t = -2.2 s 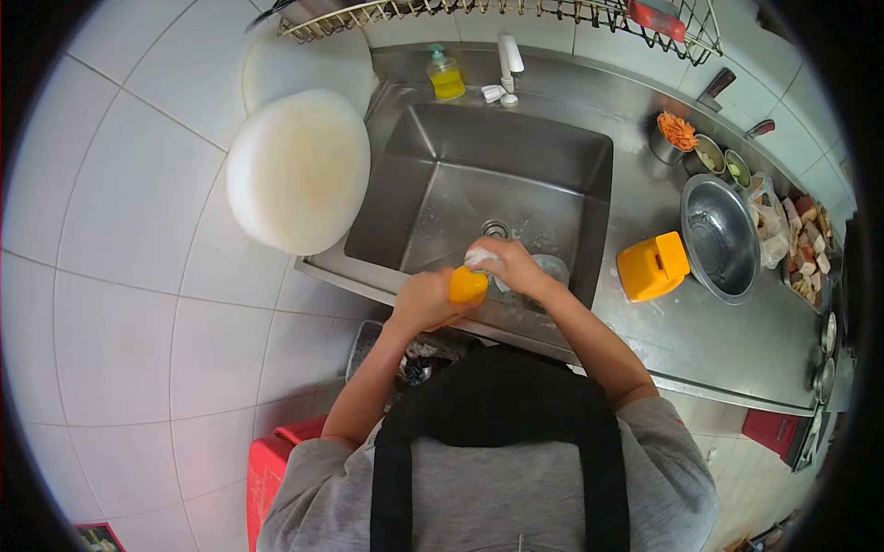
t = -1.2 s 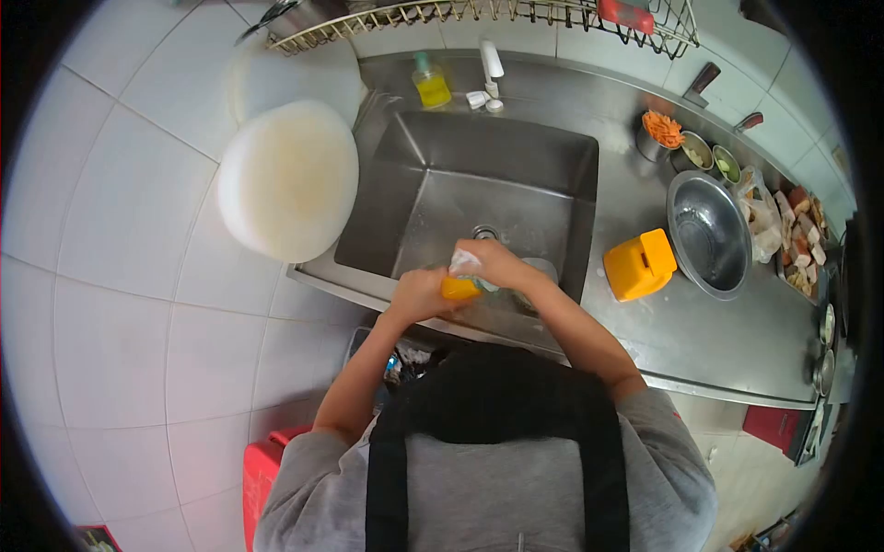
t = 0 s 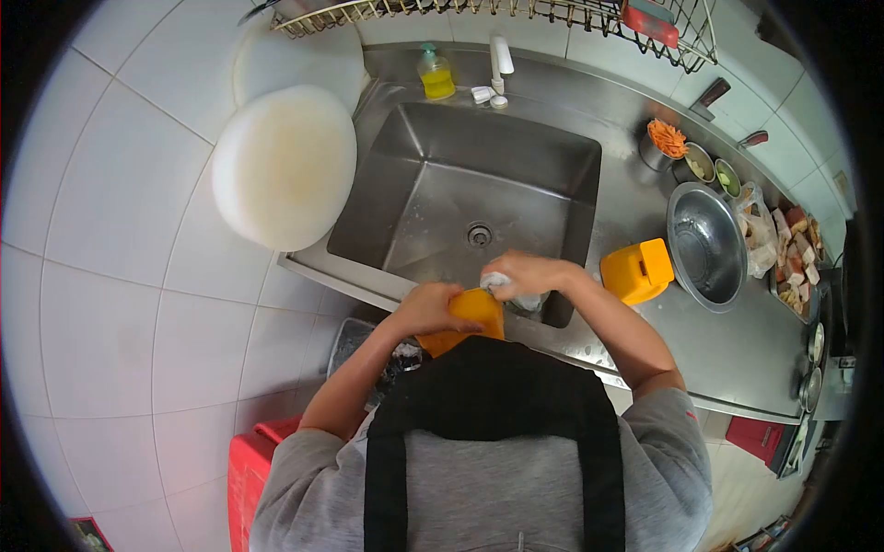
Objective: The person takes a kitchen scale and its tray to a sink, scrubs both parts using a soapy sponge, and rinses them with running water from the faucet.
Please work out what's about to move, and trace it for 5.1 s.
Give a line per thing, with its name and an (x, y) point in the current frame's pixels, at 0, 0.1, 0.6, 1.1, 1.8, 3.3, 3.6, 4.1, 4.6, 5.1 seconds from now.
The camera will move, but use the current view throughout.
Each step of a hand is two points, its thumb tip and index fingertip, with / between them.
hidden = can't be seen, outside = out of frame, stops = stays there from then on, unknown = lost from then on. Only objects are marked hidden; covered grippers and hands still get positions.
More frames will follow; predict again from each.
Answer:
yellow square plastic scale tray: (464, 322) (465, 321) (469, 321) (463, 326) (472, 324) (468, 234) (458, 223) (457, 233) (452, 230) (457, 215)
soapy white-green sponge cloth: (503, 286) (507, 288) (504, 289) (513, 317) (511, 292) (526, 227) (522, 203) (482, 217) (473, 220) (510, 194)
left hand: (480, 330)/(461, 305) (477, 330)/(464, 305) (483, 329)/(474, 304) (472, 331)/(465, 312) (483, 335)/(471, 309) (403, 198)/(428, 193) (403, 192)/(424, 221) (414, 199)/(436, 233) (417, 194)/(428, 228) (387, 191)/(410, 216)
right hand: (497, 297)/(490, 286) (499, 298)/(492, 289) (500, 297)/(498, 288) (503, 323)/(497, 316) (504, 304)/(503, 299) (512, 227)/(507, 219) (504, 194)/(501, 182) (466, 208)/(476, 201) (469, 206)/(475, 200) (503, 168)/(507, 166)

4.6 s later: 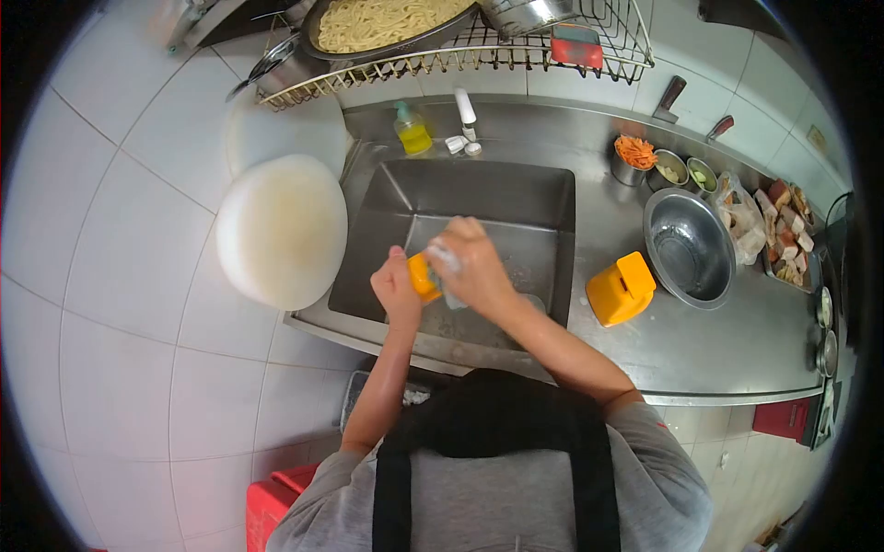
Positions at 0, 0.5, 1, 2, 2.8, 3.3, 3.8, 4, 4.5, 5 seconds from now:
yellow square plastic scale tray: (430, 277) (431, 264) (448, 257) (455, 268) (408, 254) (392, 265) (407, 265) (412, 278) (407, 282) (396, 285)
soapy white-green sponge cloth: (445, 266) (478, 238) (482, 238) (491, 245) (521, 321) (523, 330) (448, 237) (405, 259) (415, 262) (421, 259)
left hand: (394, 250)/(408, 279) (367, 250)/(390, 269) (468, 277)/(437, 252) (472, 279)/(449, 271) (347, 253)/(374, 251) (321, 268)/(355, 268) (354, 257)/(384, 275) (370, 257)/(395, 279) (368, 266)/(389, 290) (375, 256)/(388, 281)
right hand: (440, 255)/(445, 249) (468, 215)/(472, 213) (462, 225)/(476, 214) (468, 237)/(475, 234) (512, 325)/(516, 317) (524, 329)/(533, 317) (444, 240)/(441, 223) (410, 261)/(405, 246) (411, 264)/(406, 249) (420, 260)/(413, 246)

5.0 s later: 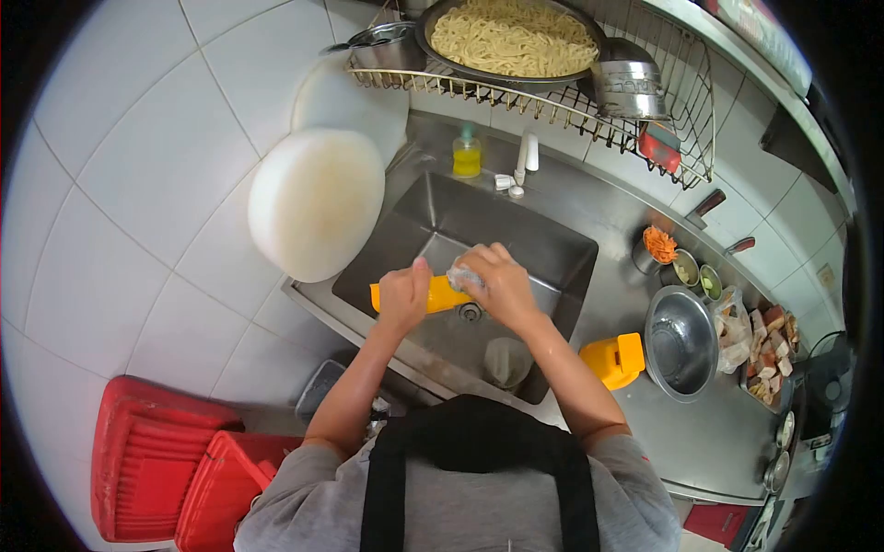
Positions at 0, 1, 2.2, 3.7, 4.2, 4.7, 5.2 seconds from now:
yellow square plastic scale tray: (431, 294) (444, 319) (437, 295) (452, 273) (453, 281) (446, 280) (464, 273)
soapy white-green sponge cloth: (463, 279) (461, 295) (507, 289) (430, 284) (452, 271) (466, 263) (434, 293)
left hand: (423, 261)/(422, 287) (436, 273)/(432, 304) (387, 239)/(394, 281) (387, 249)/(415, 256) (404, 253)/(429, 271) (404, 251)/(416, 252) (410, 258)/(425, 257)
right hand: (461, 279)/(460, 264) (459, 297)/(455, 285) (496, 288)/(493, 277) (430, 285)/(430, 276) (450, 263)/(457, 255) (459, 271)/(463, 255) (439, 305)/(434, 291)

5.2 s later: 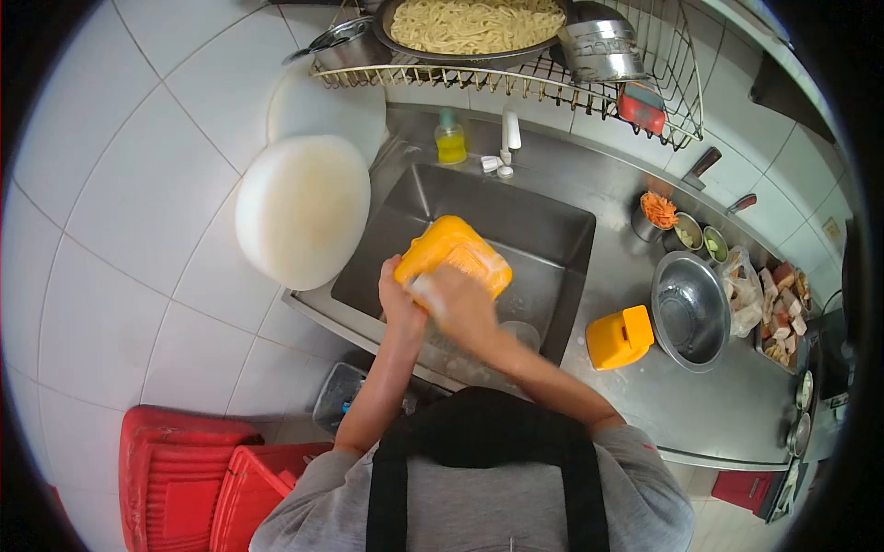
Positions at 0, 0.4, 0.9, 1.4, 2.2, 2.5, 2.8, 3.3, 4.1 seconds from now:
yellow square plastic scale tray: (453, 264) (432, 265) (454, 251) (470, 270) (444, 261) (466, 257) (447, 250) (473, 265) (389, 269)
soapy white-green sponge cloth: (423, 288) (502, 231) (443, 302) (432, 264) (451, 232) (436, 248) (443, 251) (462, 250) (404, 294)
left hand: (396, 255)/(411, 252) (381, 262)/(397, 247) (413, 256)/(432, 247) (415, 267)/(403, 242) (410, 258)/(389, 231) (429, 254)/(413, 228) (417, 248)/(399, 221) (437, 262)/(422, 235) (359, 274)/(334, 252)
right hand: (430, 300)/(422, 286) (500, 218)/(493, 218) (445, 311)/(438, 295) (433, 269)/(434, 256) (456, 250)/(448, 231) (438, 270)/(430, 256) (444, 273)/(437, 259) (462, 249)/(464, 237) (408, 286)/(402, 275)

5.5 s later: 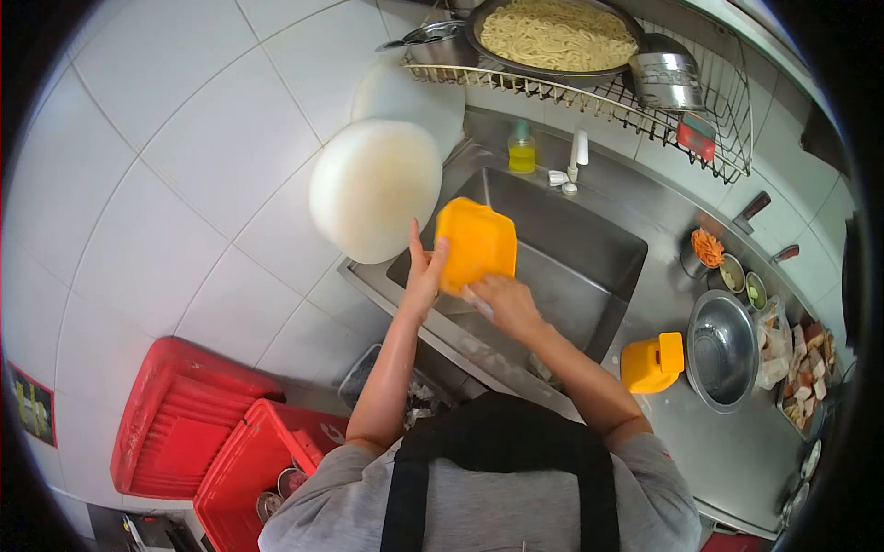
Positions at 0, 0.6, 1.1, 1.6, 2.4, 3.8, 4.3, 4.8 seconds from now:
yellow square plastic scale tray: (475, 248) (485, 234) (497, 255) (505, 270) (499, 258) (648, 296) stops
soapy white-green sponge cloth: (478, 301) (486, 290) (481, 253) (500, 248) (477, 267) (621, 308) (600, 354) (657, 429)
left hand: (443, 239)/(426, 226) (463, 257)/(448, 236) (443, 235)/(446, 231) (463, 253)/(461, 247) (449, 242)/(454, 235) (543, 302)/(539, 295) (576, 359)/(586, 335) (639, 384)/(681, 352)
right hand: (478, 299)/(477, 292) (481, 290)/(477, 277) (470, 270)/(472, 255) (492, 254)/(489, 242) (484, 279)/(482, 268) (619, 309)/(620, 304) (598, 357)/(621, 342) (664, 428)/(667, 430)

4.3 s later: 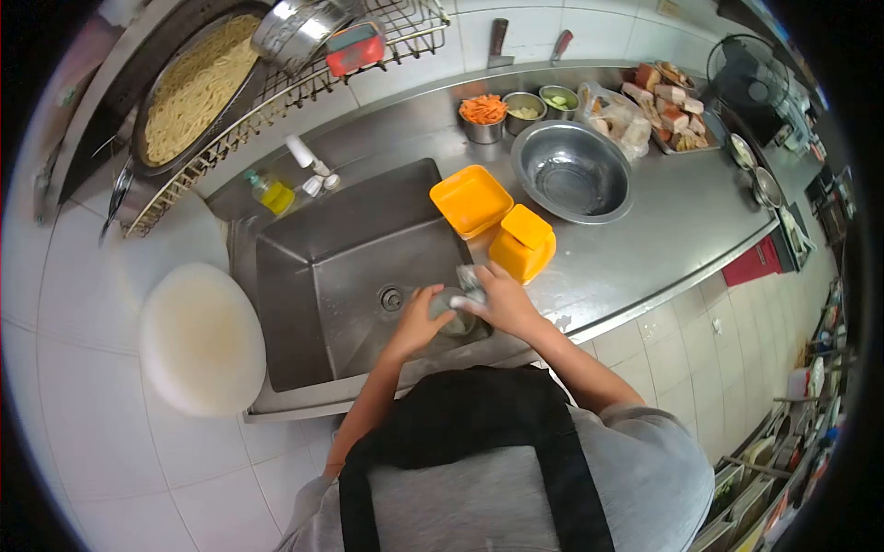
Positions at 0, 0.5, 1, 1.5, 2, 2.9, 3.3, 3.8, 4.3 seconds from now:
yellow kitchen scale with dial: (522, 244) (524, 247) (516, 291) (499, 290) (519, 289) (532, 291) stops
soapy white-green sponge cloth: (466, 293) (581, 285) (551, 294) (539, 303) (564, 303) (537, 253) (528, 278) (524, 268) (526, 262)
left hand: (452, 315)/(442, 287) (525, 276)/(534, 215) (516, 313)/(514, 269) (480, 282)/(494, 274) (530, 324)/(492, 251) (539, 323)/(506, 243) (537, 322)/(508, 243) stops
right hand: (463, 301)/(471, 269) (585, 280)/(591, 274) (555, 288)/(556, 278) (539, 308)/(544, 288) (560, 306)/(560, 285) (539, 256)/(538, 244) (536, 283)/(529, 269) (532, 275)/(521, 261) (531, 266)/(525, 252)

